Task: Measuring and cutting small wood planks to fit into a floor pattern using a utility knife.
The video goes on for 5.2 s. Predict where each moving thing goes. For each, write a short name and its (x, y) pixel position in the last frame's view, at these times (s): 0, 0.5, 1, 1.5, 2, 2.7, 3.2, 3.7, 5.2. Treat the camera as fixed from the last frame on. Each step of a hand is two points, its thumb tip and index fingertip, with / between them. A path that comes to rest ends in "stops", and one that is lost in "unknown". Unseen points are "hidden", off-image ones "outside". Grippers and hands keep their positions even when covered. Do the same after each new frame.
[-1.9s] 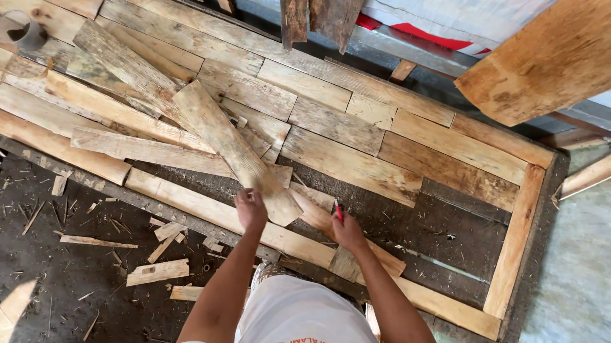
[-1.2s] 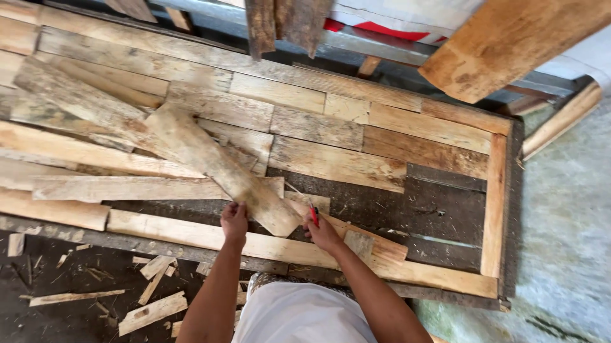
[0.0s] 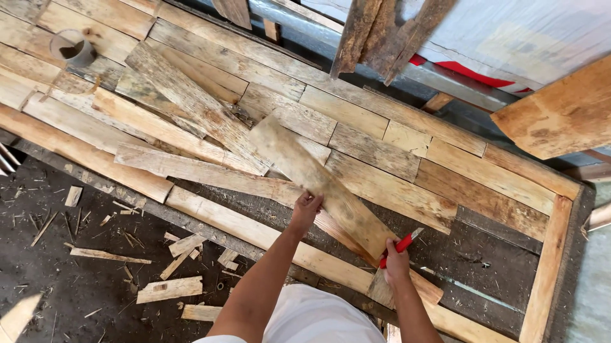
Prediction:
red utility knife: (400, 246) (399, 244) (419, 254) (441, 278) (467, 290) (448, 279) (465, 281) (485, 271) (505, 279)
thin tan plank with gray stains: (325, 191) (320, 192) (327, 191) (357, 210) (367, 227) (392, 251) (418, 242) (437, 227) (455, 232)
left hand: (322, 194)/(323, 196) (317, 196)/(316, 202) (326, 200)/(323, 204) (354, 219)/(350, 223) (351, 206)/(355, 205) (414, 241)/(412, 234) (412, 260)/(428, 228) (431, 241)/(449, 217) (444, 241)/(456, 216)
right hand: (389, 239)/(390, 239) (382, 238)/(389, 238) (410, 245)/(406, 238) (428, 268)/(431, 264) (457, 280)/(451, 273) (439, 269)/(434, 270) (456, 268)/(452, 268) (477, 258)/(474, 258) (494, 265)/(495, 269)

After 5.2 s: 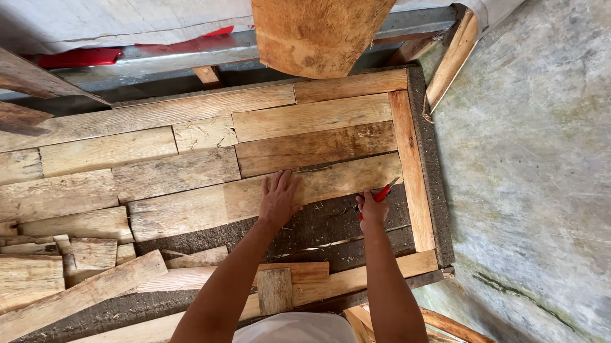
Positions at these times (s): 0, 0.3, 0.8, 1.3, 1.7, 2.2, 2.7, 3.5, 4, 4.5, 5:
red utility knife: (381, 195) (382, 194) (381, 193) (381, 193) (381, 193) (382, 193) (382, 193) (382, 192) (381, 191) (342, 178) (309, 184)
left hand: (301, 209)/(298, 177) (303, 209)/(299, 177) (302, 208)/(298, 176) (302, 208)/(298, 175) (301, 208)/(298, 175) (302, 207)/(299, 176) (302, 205)/(299, 177) (301, 203)/(298, 176) (299, 201)/(299, 176) (296, 198)/(298, 175) (295, 196)/(296, 175)
right hand: (366, 189)/(369, 190) (367, 188)/(369, 189) (366, 186)/(368, 188) (367, 187)/(369, 189) (367, 187)/(368, 189) (368, 187)/(369, 189) (368, 187)/(368, 188) (367, 186)/(368, 188) (370, 185)/(370, 187) (342, 187)/(341, 184) (311, 197)/(315, 178)

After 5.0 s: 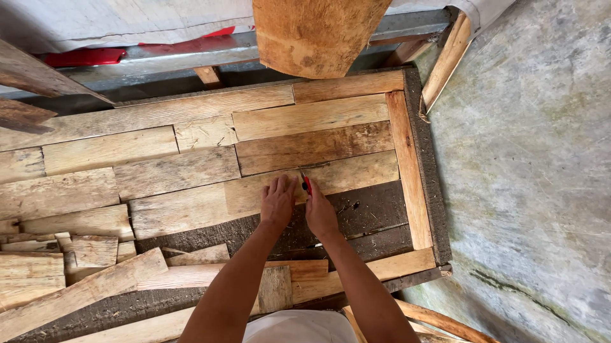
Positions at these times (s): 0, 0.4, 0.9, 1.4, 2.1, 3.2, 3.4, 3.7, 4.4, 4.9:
red utility knife: (306, 184) (306, 184) (303, 182) (300, 185) (300, 190) (306, 204) (308, 208) (309, 212) (304, 181) (303, 180)
right hand: (309, 197)/(312, 178) (307, 197)/(312, 178) (305, 200)/(310, 176) (304, 202)/(307, 177) (303, 206)/(308, 182) (308, 222)/(312, 197) (309, 226)/(314, 201) (312, 232)/(318, 207) (306, 196)/(311, 175) (305, 195)/(311, 174)

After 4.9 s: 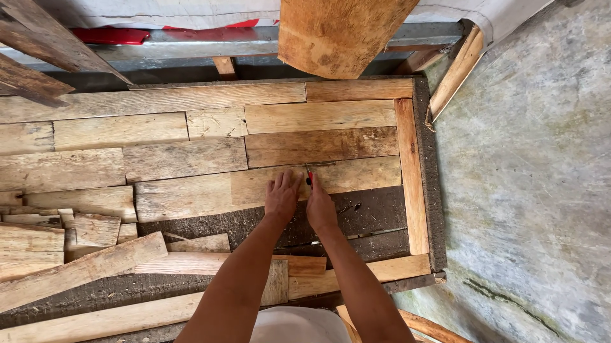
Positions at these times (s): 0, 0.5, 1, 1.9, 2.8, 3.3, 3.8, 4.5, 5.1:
red utility knife: (309, 178) (309, 187) (317, 208) (308, 179) (309, 177) (310, 186) (317, 212) (310, 179) (310, 178)
right hand: (311, 192)/(317, 173) (312, 203)/(318, 180) (318, 227)/(323, 203) (310, 192)/(317, 172) (310, 191)/(317, 171) (311, 203)/(318, 180) (317, 230)/(323, 206) (312, 193)/(318, 173) (311, 191)/(317, 172)

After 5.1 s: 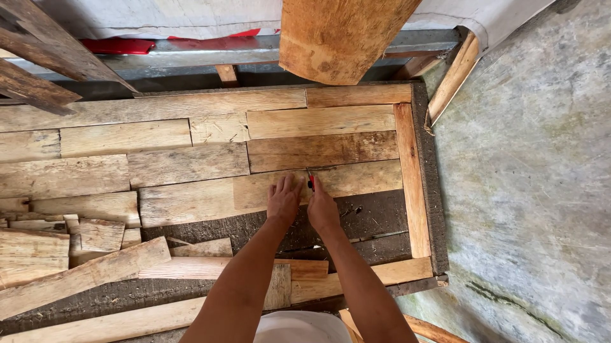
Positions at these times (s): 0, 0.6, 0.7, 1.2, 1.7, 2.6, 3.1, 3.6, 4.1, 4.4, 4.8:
red utility knife: (311, 182) (311, 190) (312, 196) (315, 212) (330, 170) (327, 169) (327, 168) (326, 168) (337, 178) (343, 182) (342, 182)
thin tan plank with gray stains: (318, 185) (319, 184) (319, 184) (317, 182) (321, 184) (321, 183) (356, 177) stops
short tan plank offcut: hidden hidden hidden hidden hidden hidden (287, 181) (243, 188) stops
left hand: (297, 198)/(302, 176) (299, 198)/(303, 177) (299, 199)/(303, 177) (299, 196)/(301, 176) (299, 200)/(303, 177) (247, 181)/(234, 178) (269, 170)/(266, 166) (237, 189)/(222, 178) (309, 219)/(308, 195) stops
right hand: (313, 194)/(319, 175) (313, 207)/(320, 185) (313, 212)/(320, 189) (318, 232)/(323, 206) (329, 180)/(328, 180) (327, 177)/(324, 176) (326, 177)/(324, 176) (327, 176)/(325, 175) (337, 188)/(340, 180) (343, 190)/(347, 179) (343, 190)/(348, 178)

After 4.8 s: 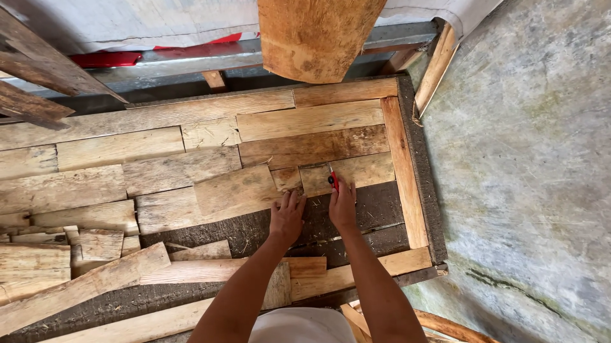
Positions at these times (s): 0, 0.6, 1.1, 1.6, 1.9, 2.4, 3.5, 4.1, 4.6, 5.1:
red utility knife: (333, 179) (328, 182) (328, 182) (328, 182) (328, 182) (327, 181) (359, 179) (344, 214) (289, 240) (254, 261)
left hand: (303, 222)/(303, 194) (299, 220)/(304, 192) (300, 220)/(303, 193) (305, 223)/(307, 196) (304, 223)/(306, 195) (304, 222)/(305, 195) (305, 223)/(307, 195) (258, 237)/(256, 226) (210, 261)/(206, 259) (184, 282)/(178, 273)
right hand: (334, 187)/(339, 175) (330, 189)/(333, 180) (330, 189)/(329, 188) (331, 189)/(329, 188) (330, 190)/(330, 187) (329, 190)/(332, 182) (357, 186)/(367, 171) (336, 219)/(343, 220) (280, 243)/(293, 245) (257, 282)/(257, 254)

